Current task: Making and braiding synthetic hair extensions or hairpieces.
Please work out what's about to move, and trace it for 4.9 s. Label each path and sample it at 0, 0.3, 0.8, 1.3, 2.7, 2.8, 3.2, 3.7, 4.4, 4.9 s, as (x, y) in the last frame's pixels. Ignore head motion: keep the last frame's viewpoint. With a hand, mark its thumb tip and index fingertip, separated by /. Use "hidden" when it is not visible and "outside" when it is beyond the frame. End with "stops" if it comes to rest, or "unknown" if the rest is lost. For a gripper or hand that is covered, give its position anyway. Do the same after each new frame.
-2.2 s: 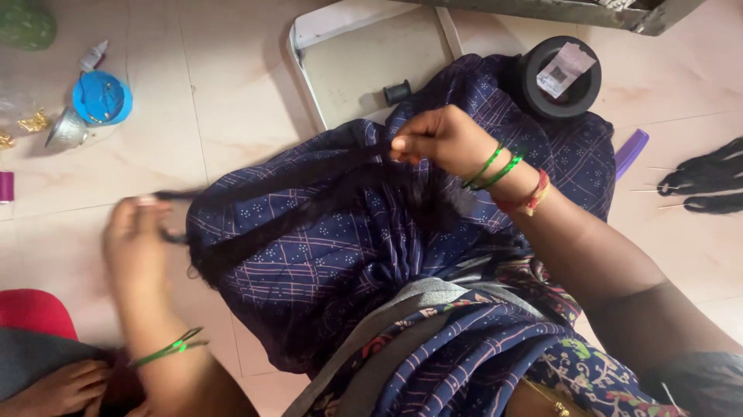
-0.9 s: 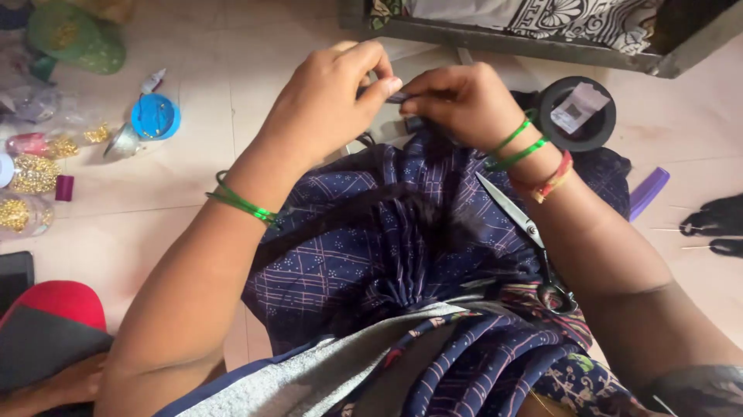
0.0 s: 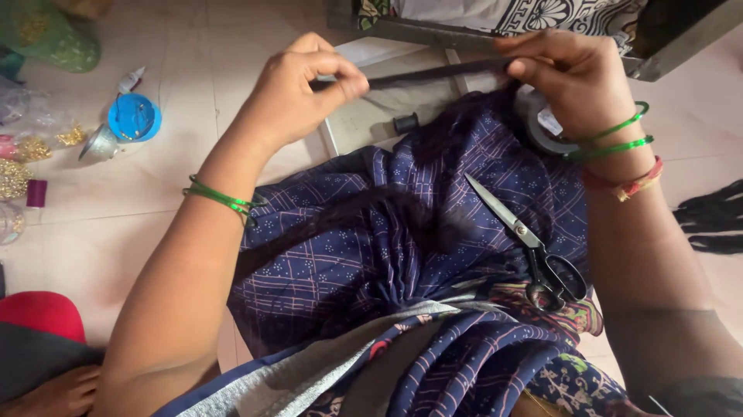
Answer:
thin lock of black hair: (418, 76) (376, 61) (336, 74) (361, 89) (367, 119) (349, 106) (337, 85) (336, 63) (357, 92) (327, 109)
left hand: (359, 82)/(355, 80) (299, 27)/(290, 29) (366, 75)/(362, 64) (332, 69)/(329, 53) (304, 122)/(304, 123) (274, 97)/(277, 102) (333, 42)/(334, 65) (306, 40)/(311, 64) (274, 88)/(276, 110) (328, 58)/(332, 84)
right hand: (506, 74)/(504, 71) (524, 102)/(522, 102) (450, 102)/(448, 70) (467, 94)/(463, 93) (481, 117)/(478, 121) (504, 117)/(502, 123) (484, 76)/(477, 68) (416, 101)/(414, 79) (533, 86)/(528, 93) (403, 101)/(397, 93)

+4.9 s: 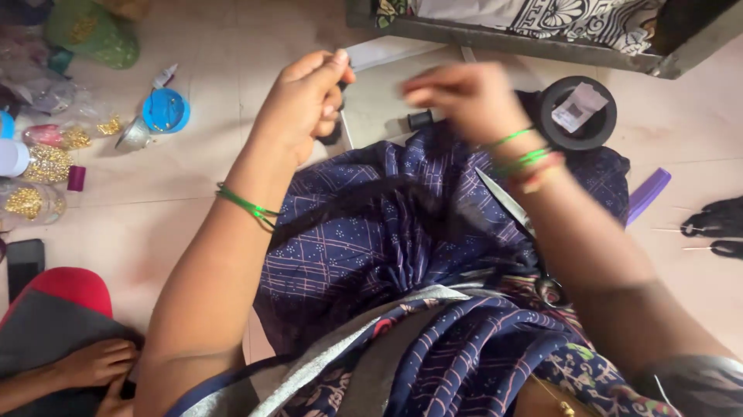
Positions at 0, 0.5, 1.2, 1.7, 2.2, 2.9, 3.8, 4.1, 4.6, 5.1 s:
thin lock of black hair: (338, 104) (321, 92) (184, 123) (172, 101) (256, 112) (254, 141) (261, 136) (354, 92) (338, 154) (504, 164)
left hand: (340, 54)/(343, 80) (276, 36)/(284, 61) (70, 92)/(76, 97) (221, 70)/(236, 81) (180, 87)/(187, 95) (240, 128)/(230, 138) (297, 119)/(295, 126) (332, 88)/(332, 98) (285, 173)/(282, 167) (502, 152)/(502, 163)
right hand: (414, 98)/(409, 90) (458, 114)/(454, 114) (665, 68)/(666, 61) (543, 79)/(544, 71) (505, 72)/(492, 62) (509, 170)/(504, 160) (432, 135)/(427, 104) (406, 112)/(404, 118) (500, 120)/(494, 126) (646, 150)/(638, 154)

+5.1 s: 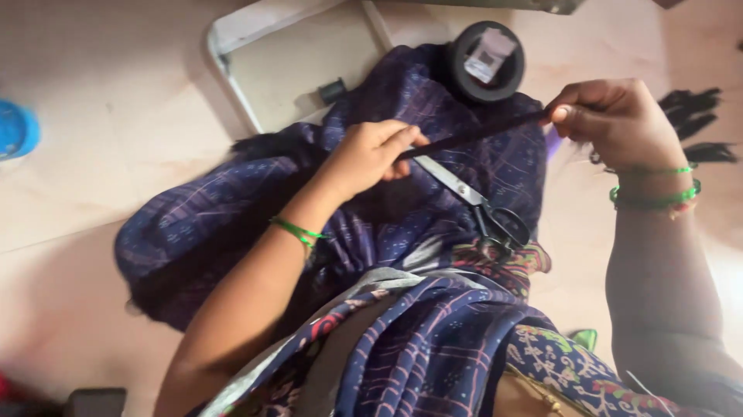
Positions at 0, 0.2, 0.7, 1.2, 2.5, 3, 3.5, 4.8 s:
thin lock of black hair: (424, 149) (453, 157) (443, 153) (442, 163) (239, 140) (213, 201) (263, 191) (302, 116)
purple comb: (553, 139) (553, 139) (581, 122) (605, 86) hidden hidden hidden hidden
black-handled tailor's scissors: (463, 190) (463, 190) (463, 190) (463, 190) (463, 190) (463, 190) (463, 190) (505, 195)
left hand: (418, 138)/(422, 148) (444, 159)/(438, 155) (437, 156)/(433, 152) (433, 157)/(424, 159) (179, 143)/(178, 146) (95, 176)/(65, 152) (353, 141)/(346, 136) (308, 101)/(302, 110)
right hand: (549, 117)/(543, 121) (567, 126)/(562, 128) (556, 142)/(560, 148) (578, 144)/(578, 148) (392, 120)/(388, 128) (350, 120)/(347, 127) (371, 138)/(365, 142) (530, 244)/(528, 226)

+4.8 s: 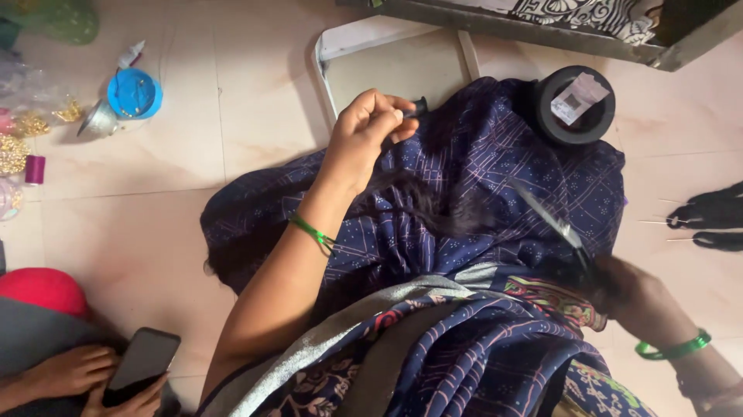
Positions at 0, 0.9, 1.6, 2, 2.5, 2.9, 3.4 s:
thin lock of black hair: (389, 127) (381, 118) (368, 112) (358, 115) (359, 115) (425, 156) (347, 183)
black-handled tailor's scissors: (569, 235) (494, 180) (537, 217) stops
left hand: (397, 114)/(391, 122) (378, 111)/(373, 118) (378, 112)/(369, 112) (366, 115)/(359, 115) (366, 118)/(359, 118) (448, 154)/(445, 152) (240, 247)/(233, 245)
right hand: (589, 290)/(589, 272) (501, 239)/(508, 238) (594, 133)/(583, 124) (582, 95)/(566, 91) (593, 89)/(585, 81) (493, 170)/(481, 122) (483, 118)/(481, 115)

